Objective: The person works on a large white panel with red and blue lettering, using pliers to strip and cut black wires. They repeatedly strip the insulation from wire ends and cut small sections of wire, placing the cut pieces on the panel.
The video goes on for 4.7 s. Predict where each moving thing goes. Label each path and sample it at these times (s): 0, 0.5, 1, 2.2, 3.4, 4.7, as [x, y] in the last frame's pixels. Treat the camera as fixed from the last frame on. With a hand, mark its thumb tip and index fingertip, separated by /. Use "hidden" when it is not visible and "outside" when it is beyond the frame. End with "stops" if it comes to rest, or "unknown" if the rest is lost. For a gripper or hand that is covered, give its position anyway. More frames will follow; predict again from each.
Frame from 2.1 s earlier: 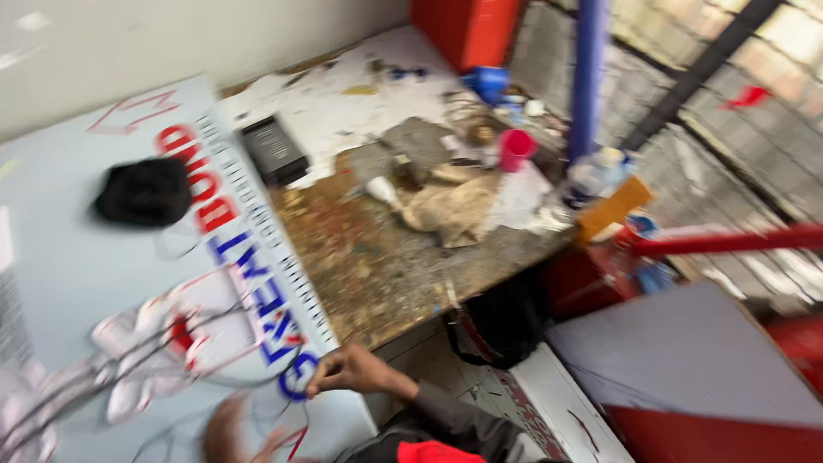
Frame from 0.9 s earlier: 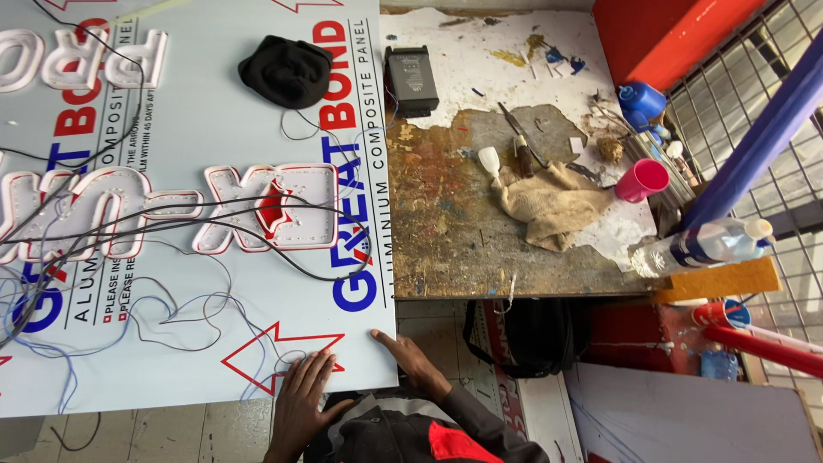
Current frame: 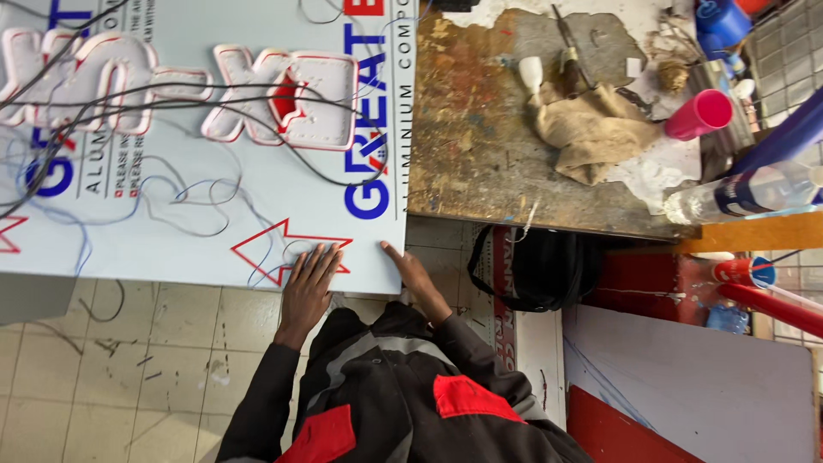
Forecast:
red-handled pliers: hidden hidden hidden [360, 218] [282, 212] [282, 212]
long thin blue and black wire: [193, 199] [183, 215] [178, 220] [185, 189] [145, 195] [136, 194]
left hand: [331, 279]/[341, 251] [319, 290]/[329, 256] [316, 300]/[307, 258] [270, 227]/[266, 215] [237, 212]/[244, 217] [210, 212]/[219, 209]
right hand: [369, 235]/[376, 253] [410, 260]/[388, 258] [364, 272]/[357, 271] [366, 255]/[372, 243] [249, 220]/[246, 216] [339, 183]/[332, 186]

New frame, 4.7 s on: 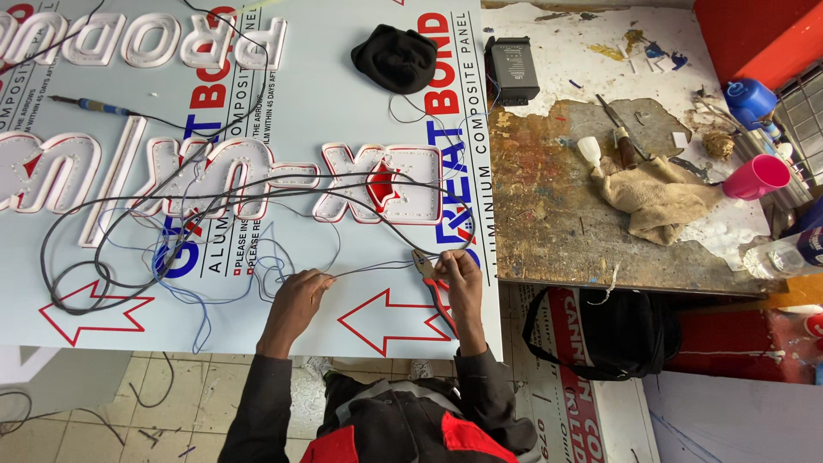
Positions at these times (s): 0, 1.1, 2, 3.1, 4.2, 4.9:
red-handled pliers: [435, 286] [435, 286] [435, 286] [429, 280] [424, 330] [396, 326]
long thin blue and black wire: [276, 270] [271, 293] [280, 297] [288, 290] [303, 297] [295, 306]
left hand: [331, 285]/[335, 282] [341, 296]/[347, 302] [357, 301]/[355, 305] [353, 298]/[350, 307] [375, 287]/[374, 298] [371, 291]/[363, 305]
right hand: [449, 254]/[443, 256] [451, 256]/[445, 258] [457, 255]/[453, 262] [428, 310]/[447, 292] [428, 366]/[432, 357] [407, 353]/[411, 353]

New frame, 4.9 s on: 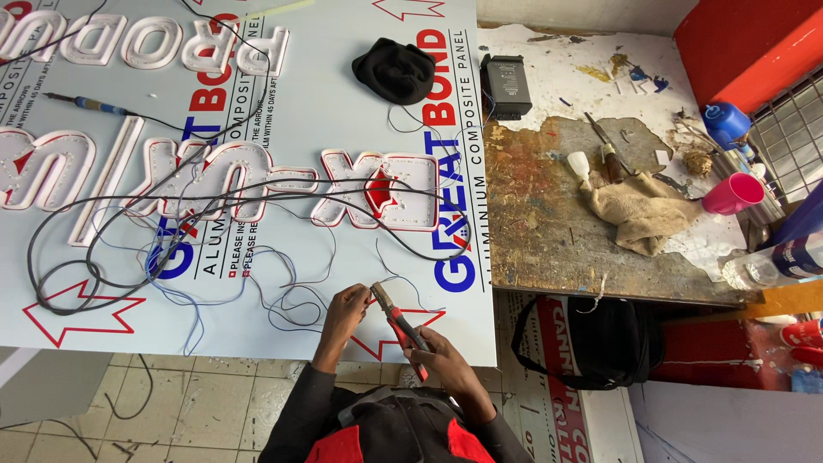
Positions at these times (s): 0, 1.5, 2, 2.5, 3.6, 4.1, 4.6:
left hand: [369, 293]/[362, 307] [386, 302]/[376, 312] [379, 311]/[373, 318] [376, 316]/[378, 309] [361, 290]/[367, 295] [379, 296]/[383, 303] [369, 296]/[374, 302]
right hand: [406, 354]/[410, 353] [389, 341]/[402, 345] [401, 355]/[386, 342] [402, 352]/[400, 346] [403, 332]/[400, 308] [423, 290]/[426, 282] [418, 281]/[417, 279]

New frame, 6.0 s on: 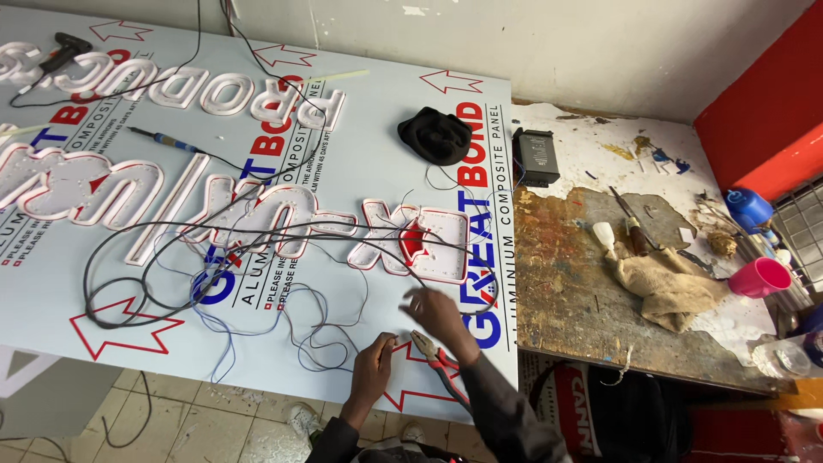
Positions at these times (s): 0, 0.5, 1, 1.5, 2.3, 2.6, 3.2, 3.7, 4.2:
long thin blue and black wire: [319, 341] [329, 339] [318, 341] [320, 310] [320, 343] [328, 344] [327, 344] [327, 350] [321, 351]
short thin wire piece: [404, 273] [404, 211] stops
left hand: [393, 341]/[399, 343] [413, 359]/[416, 362] [392, 349]/[397, 346] [339, 334]/[349, 324] [410, 340]/[417, 342] [397, 334]/[404, 338] [397, 337]/[397, 343] [397, 350]/[394, 356] [386, 346]/[384, 352]
right hand: [402, 302]/[403, 292] [418, 360]/[415, 353] [444, 325]/[441, 329] [450, 313]/[450, 317] [459, 310]/[458, 315] [472, 305]/[471, 310] [468, 319]/[466, 324] [472, 323]/[470, 328] [457, 312]/[457, 314]

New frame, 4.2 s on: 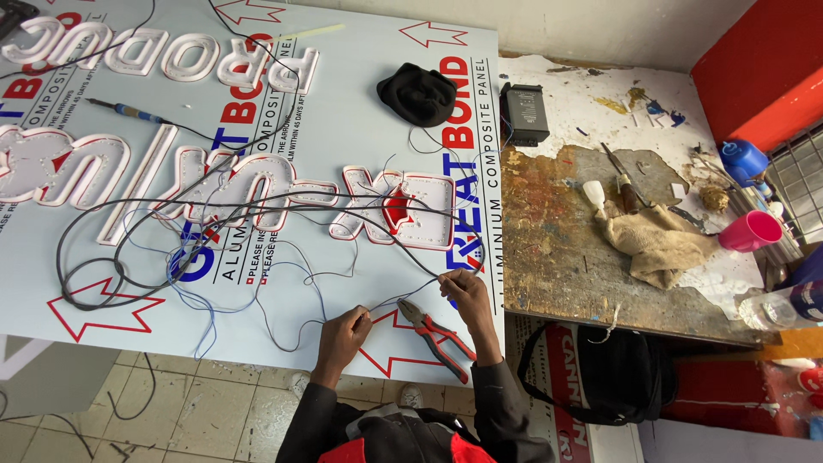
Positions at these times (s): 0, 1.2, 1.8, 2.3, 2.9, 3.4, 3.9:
long thin blue and black wire: [302, 324] [295, 318] [288, 322] [285, 323] [302, 320] [303, 320] [300, 302]
short thin wire piece: [386, 174] [392, 158] [389, 150] [417, 276] [401, 290] [383, 295] [380, 302]
left hand: [370, 316]/[368, 321] [375, 322]/[370, 328] [366, 315]/[361, 326] [345, 307]/[351, 307] [373, 319]/[376, 312] [372, 322]/[371, 327] [351, 302]/[361, 304]
right hand: [440, 278]/[440, 281] [395, 156]/[397, 157] [394, 141]/[392, 149] [437, 286]/[432, 294] [403, 290]/[402, 297] [391, 296]/[385, 297] [389, 301]/[383, 304]

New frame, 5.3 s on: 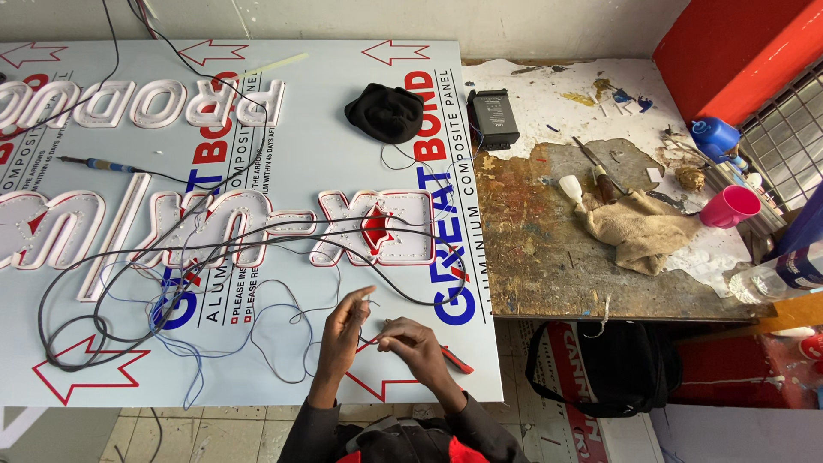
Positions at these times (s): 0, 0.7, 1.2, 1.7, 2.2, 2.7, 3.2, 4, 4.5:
long thin blue and black wire: [283, 337] [289, 346] [291, 349] [292, 352] [287, 353] [288, 351] [287, 355] [286, 358] [281, 346]
short thin wire piece: [369, 328] [394, 325] [393, 330] [393, 330] [399, 330] [397, 330] [395, 336] [408, 327] [410, 322]
left hand: [364, 303]/[378, 293] [394, 322]/[396, 320] [394, 325]/[397, 323] [392, 325]/[396, 323] [394, 334]/[401, 323] [395, 336]/[400, 327] [398, 338]/[403, 335] [397, 340]/[403, 347] [377, 357]/[385, 369]
right hand: [379, 340]/[376, 339] [397, 327]/[394, 328] [395, 331]/[393, 329] [395, 332]/[391, 331] [401, 331]/[398, 334] [403, 331]/[400, 329] [400, 337]/[396, 329] [426, 309]/[421, 306] [442, 289]/[439, 284]

